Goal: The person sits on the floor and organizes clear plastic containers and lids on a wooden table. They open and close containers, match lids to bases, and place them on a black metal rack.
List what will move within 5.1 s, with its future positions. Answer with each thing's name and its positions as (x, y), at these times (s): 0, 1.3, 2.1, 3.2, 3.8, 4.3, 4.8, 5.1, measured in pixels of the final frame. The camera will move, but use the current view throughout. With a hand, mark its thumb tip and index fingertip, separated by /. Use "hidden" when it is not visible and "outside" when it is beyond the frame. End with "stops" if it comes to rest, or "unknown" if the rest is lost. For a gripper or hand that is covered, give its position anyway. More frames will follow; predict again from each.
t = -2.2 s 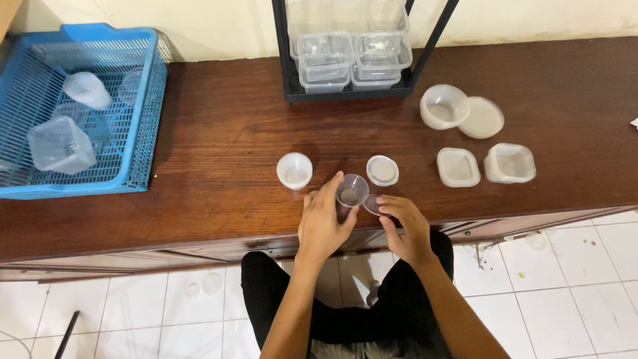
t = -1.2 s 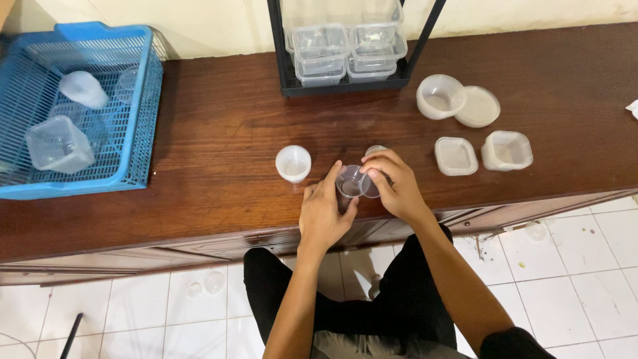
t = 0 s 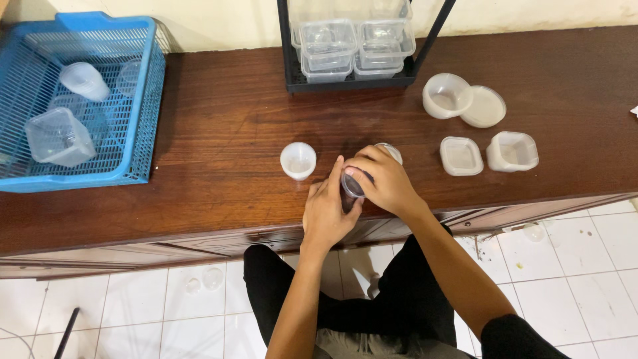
small clear plastic cup: (355, 184) (355, 181) (355, 185) (358, 183) (364, 183) (367, 187) stops
left hand: (361, 202)/(339, 156) (352, 190)/(338, 156) (345, 183)/(338, 156) (352, 188)/(348, 167) (359, 188)/(355, 167) (366, 195)/(356, 173) (378, 200)/(357, 173) (378, 205)/(356, 175)
right hand: (350, 172)/(348, 166) (348, 169)/(349, 160) (350, 173)/(348, 168) (367, 162)/(366, 164) (368, 198)/(369, 168) (369, 208)/(379, 173) (377, 205)/(383, 180) (379, 206)/(381, 184)

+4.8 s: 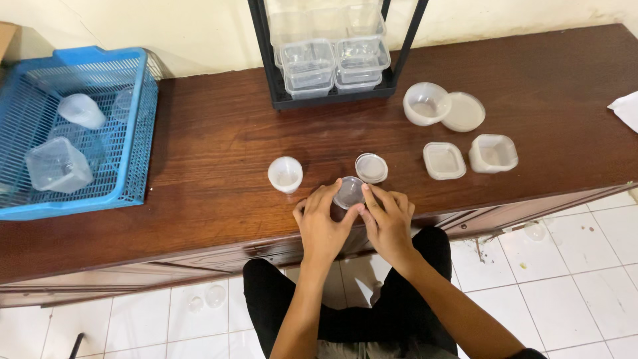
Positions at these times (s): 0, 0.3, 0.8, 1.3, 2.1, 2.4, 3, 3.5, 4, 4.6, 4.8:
small clear plastic cup: (349, 194) (347, 197) (352, 190) (351, 177) (359, 189) (361, 185) (354, 180) (387, 88) outside outside outside
small round clear lid: (349, 192) (347, 196) (353, 187) (351, 174) (360, 186) (362, 182) (355, 177) (389, 80) outside outside outside
left hand: (359, 206)/(337, 181) (359, 211)/(337, 184) (362, 200)/(342, 173) (348, 178)/(337, 154) (347, 172)/(353, 186) (346, 179)/(354, 178) (338, 174)/(346, 176) (367, 85)/(363, 79) outside outside outside
right hand: (360, 211)/(363, 187) (361, 213)/(361, 191) (355, 206)/(365, 180) (375, 167)/(358, 168) (367, 169)/(360, 171) (372, 166)/(362, 171) (371, 179)/(359, 165) (386, 112)/(401, 69) outside outside outside

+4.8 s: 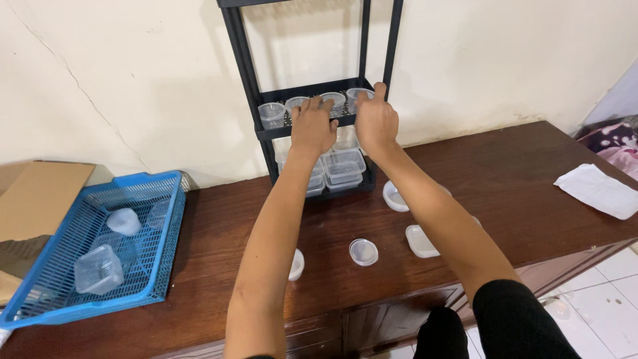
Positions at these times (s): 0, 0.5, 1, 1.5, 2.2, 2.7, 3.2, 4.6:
small clear plastic cup: (359, 101) (361, 101) (364, 101) (364, 101) (364, 101) (364, 101) (364, 101) (296, 106)
small round clear lid: (359, 95) (361, 95) (364, 96) (364, 96) (364, 96) (364, 96) (364, 96) (295, 100)
small clear lidded cup: (295, 106) (294, 105) (293, 104) (275, 88) (268, 94) stops
small clear lidded cup: (334, 103) (334, 103) (334, 103) (334, 103) (329, 105) (311, 103) (296, 93) (297, 87)
left hand: (335, 123)/(331, 101) (322, 125)/(306, 91) (300, 144)/(276, 110) (297, 140)/(278, 106) (282, 141)/(277, 107) (288, 143)/(281, 106) (290, 144)/(288, 106) (288, 143)/(279, 108)
right hand: (357, 103)/(362, 100) (341, 107)/(338, 94) (317, 121)/(303, 106) (295, 109)/(283, 92) (351, 106)/(328, 97) (331, 113)/(310, 98) (311, 108)/(295, 82) (302, 111)/(297, 92)

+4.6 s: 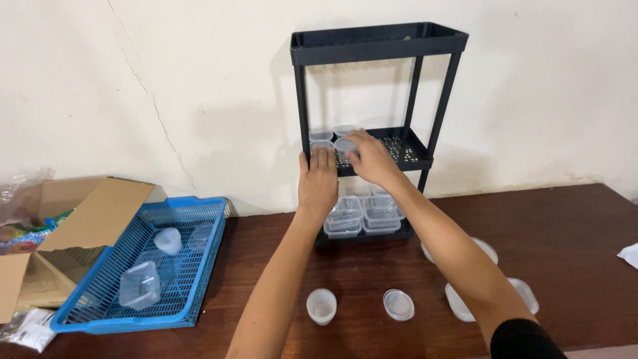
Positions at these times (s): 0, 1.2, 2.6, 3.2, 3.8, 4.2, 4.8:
stack of small translucent cups: (321, 306) (321, 306) (321, 306) (321, 306) (312, 307) (311, 309) (302, 304)
small clear plastic cup: hidden hidden hidden hidden (308, 307) (306, 308) (341, 290)
left hand: (331, 181)/(327, 149) (341, 180)/(329, 144) (365, 341)/(361, 326) (364, 347)/(363, 334) (328, 320)/(281, 289) (325, 317)/(281, 288) (320, 309)/(276, 286)
right hand: (348, 153)/(346, 136) (359, 154)/(361, 145) (396, 346)/(393, 339) (399, 348)/(396, 344) (321, 309)/(320, 288) (304, 323)/(309, 284) (340, 302)/(352, 272)

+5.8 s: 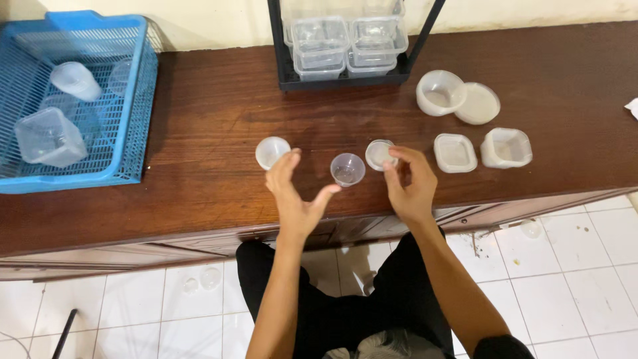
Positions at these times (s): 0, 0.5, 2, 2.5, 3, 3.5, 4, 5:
small round clear lid: (381, 155) (383, 152) (363, 169) (355, 170) (351, 169) (347, 171) stops
left hand: (341, 186)/(292, 151) (365, 189)/(336, 144) (362, 186)/(338, 146) (365, 197)/(343, 149) (352, 196)/(340, 148) (343, 180)/(342, 153) (335, 176)/(342, 153) (332, 166)/(330, 142)
right hand: (382, 166)/(391, 151) (376, 168)/(383, 158) (373, 157)/(370, 150) (359, 158)/(358, 150) (356, 156)/(356, 149) (360, 164)/(353, 151) (357, 183)/(351, 154) (359, 182)/(350, 155)

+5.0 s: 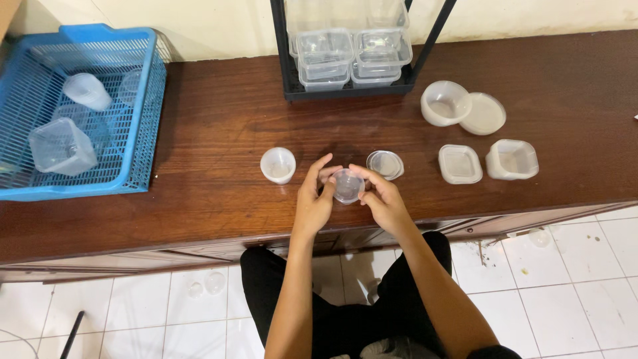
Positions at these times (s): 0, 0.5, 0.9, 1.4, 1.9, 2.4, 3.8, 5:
small clear plastic cup: (347, 187) (348, 188) (351, 190) (352, 190) (348, 187) (364, 157) outside hidden
small round clear lid: (347, 185) (348, 186) (351, 188) (353, 188) (348, 184) (364, 152) outside hidden
left hand: (333, 179)/(331, 155) (335, 174)/(335, 155) (341, 170)/(337, 156) (342, 170)/(345, 160) (347, 178)/(341, 164) (347, 141)/(352, 131) outside (389, 68)/(400, 28)
right hand: (360, 194)/(351, 167) (362, 195)/(352, 168) (363, 195)/(352, 169) (363, 195)/(352, 170) (358, 202)/(351, 166) (357, 174)/(360, 145) outside (409, 34)/(407, 1)

